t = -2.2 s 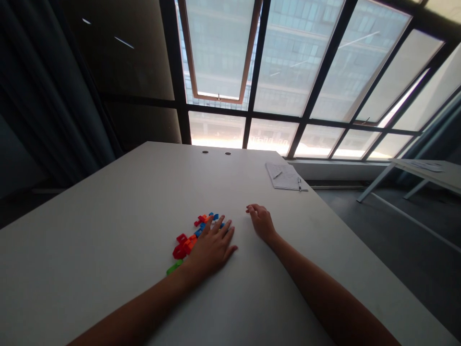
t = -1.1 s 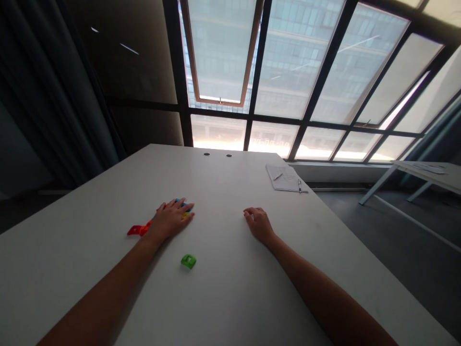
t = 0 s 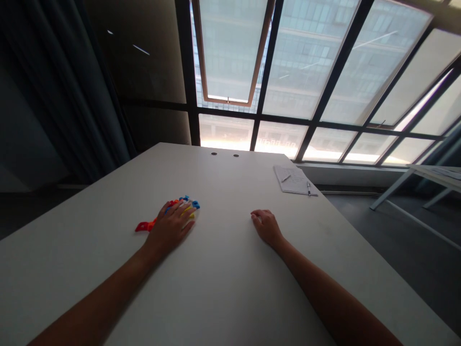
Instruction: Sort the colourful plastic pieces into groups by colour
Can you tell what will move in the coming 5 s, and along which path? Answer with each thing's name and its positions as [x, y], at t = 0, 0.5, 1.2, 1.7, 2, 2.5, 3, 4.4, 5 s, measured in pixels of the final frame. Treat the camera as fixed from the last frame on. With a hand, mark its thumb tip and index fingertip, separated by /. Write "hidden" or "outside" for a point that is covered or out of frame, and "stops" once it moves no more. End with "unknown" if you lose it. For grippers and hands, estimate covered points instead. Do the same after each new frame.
left hand: [191, 219]/[195, 210] [181, 249]/[174, 254] [178, 243]/[181, 231] [178, 242]/[182, 228] [179, 243]/[183, 230] [195, 260]/[203, 254] [221, 259]/[226, 235] stops
right hand: [254, 215]/[250, 215] [254, 216]/[250, 215] [253, 217]/[250, 216] [253, 219]/[249, 218] [252, 219]/[249, 218] [251, 221]/[249, 220] [253, 221]/[249, 220] [240, 268]/[243, 234] [240, 265]/[243, 234]

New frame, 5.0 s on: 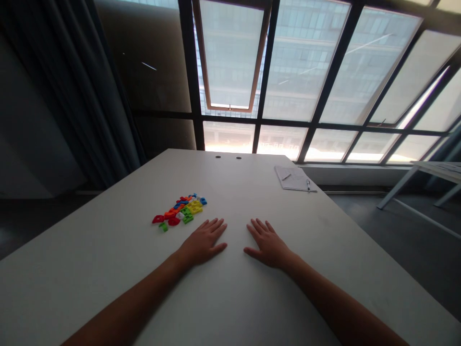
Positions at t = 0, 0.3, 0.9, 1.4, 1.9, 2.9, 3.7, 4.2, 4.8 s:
pile of colourful plastic pieces: [181, 211] [182, 208] [187, 205] [189, 205] [190, 206] [210, 227] [238, 259] stops
green plastic piece with a hole: [187, 219] hidden hidden hidden hidden hidden [236, 278] stops
red plastic piece with a hole: [158, 219] [158, 219] [158, 219] [158, 219] [158, 219] [158, 219] [158, 219] [186, 232] [221, 247]
rectangular blue plastic piece: [203, 201] [203, 201] [203, 201] [204, 200] [205, 201] [222, 221] [262, 259] stops
left hand: [226, 245]/[229, 225] [208, 226]/[208, 207] [203, 210]/[197, 195] [203, 208]/[202, 196] [207, 209]/[208, 198] [221, 236]/[225, 217] [248, 263]/[261, 241] [180, 215]/[178, 206] [227, 251]/[231, 229]
right hand: [244, 250]/[246, 225] [244, 250]/[245, 225] [244, 249]/[246, 225] [243, 249]/[246, 226] [244, 249]/[246, 225] [245, 244]/[245, 227] [263, 222]/[254, 225] [261, 222]/[252, 225] [257, 226]/[252, 228]

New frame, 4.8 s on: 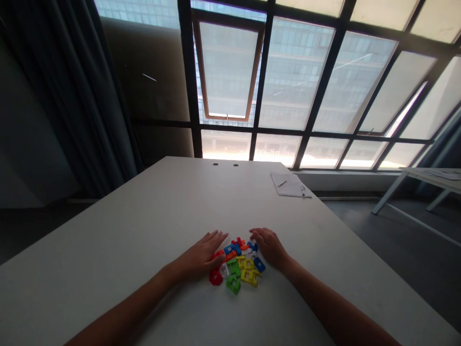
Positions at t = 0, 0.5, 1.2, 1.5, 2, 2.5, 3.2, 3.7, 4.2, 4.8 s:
small blue plastic piece: [253, 246] [253, 246] [252, 241] [256, 232] [259, 227] [262, 221] [263, 214] [264, 196] stops
left hand: [225, 257]/[228, 236] [211, 243]/[218, 230] [206, 243]/[212, 233] stops
right hand: [254, 232]/[249, 234] [254, 237]/[248, 236] [262, 239]/[255, 243] [260, 233]/[258, 233] [260, 234]/[256, 232] [263, 233]/[259, 228] [262, 227]/[263, 216] [259, 204]/[265, 197] [259, 206]/[265, 201] [261, 206]/[265, 197]

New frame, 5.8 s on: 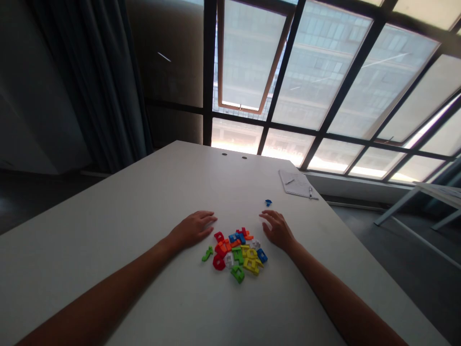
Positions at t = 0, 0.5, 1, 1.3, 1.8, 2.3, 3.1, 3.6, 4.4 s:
pile of colourful plastic pieces: [236, 253] [236, 253] [238, 264] stops
blue plastic piece with a hole: [233, 237] [233, 237] [233, 237] [232, 240] [258, 214] [268, 208] [270, 204] stops
narrow blue plastic piece: [241, 238] [241, 238] [241, 256] stops
rectangular blue plastic piece: [262, 256] [266, 262] [271, 271] [274, 274] stops
small red plastic piece: [241, 231] [243, 239] [246, 251] stops
right hand: [265, 223]/[259, 216] [246, 244]/[237, 232] [248, 249]/[239, 241] [244, 256]/[232, 241] [262, 224]/[257, 219] [269, 218]/[271, 210] [267, 217]/[271, 208] [266, 216]/[269, 207] [260, 230]/[254, 229]

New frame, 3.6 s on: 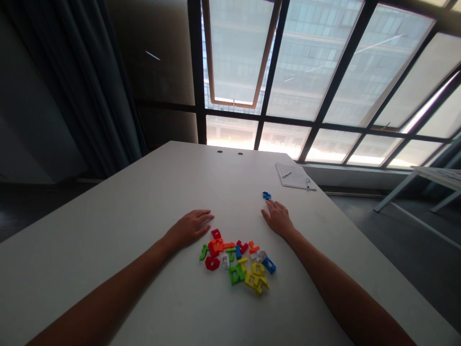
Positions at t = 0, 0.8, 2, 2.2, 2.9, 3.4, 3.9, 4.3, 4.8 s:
narrow blue plastic piece: [238, 253] [238, 253] [258, 211] [262, 209] [262, 203] [261, 199] [261, 196] stops
right hand: [263, 210]/[266, 201] [257, 225]/[251, 224] [263, 213]/[259, 210] [267, 212]/[263, 208] [263, 213]/[261, 204] [263, 213]/[261, 205] [262, 213]/[261, 201] [258, 209]/[260, 199] [260, 207]/[261, 198]

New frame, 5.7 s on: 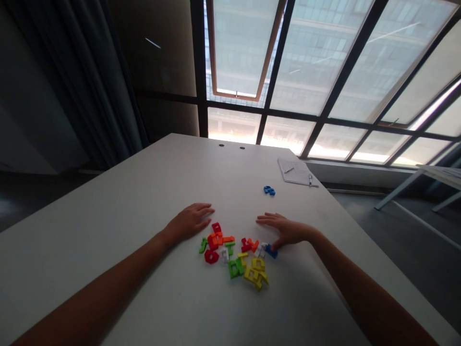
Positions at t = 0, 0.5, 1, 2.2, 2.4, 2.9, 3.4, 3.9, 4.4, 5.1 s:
rectangular blue plastic piece: [271, 251] [266, 217] [268, 202] [270, 195] stops
small red plastic piece: [246, 245] [246, 245] [246, 245] [246, 245] [245, 246] [251, 218] [252, 214] [241, 197] [237, 183] [237, 183]
right hand: [270, 252]/[256, 222] [268, 211]/[268, 212] [269, 212]/[268, 207] [252, 238]/[245, 235] [252, 242]/[243, 243] [259, 218]/[252, 216] [256, 217]/[256, 217] [244, 206]/[243, 199] [237, 191]/[240, 182] [225, 234]/[216, 233]

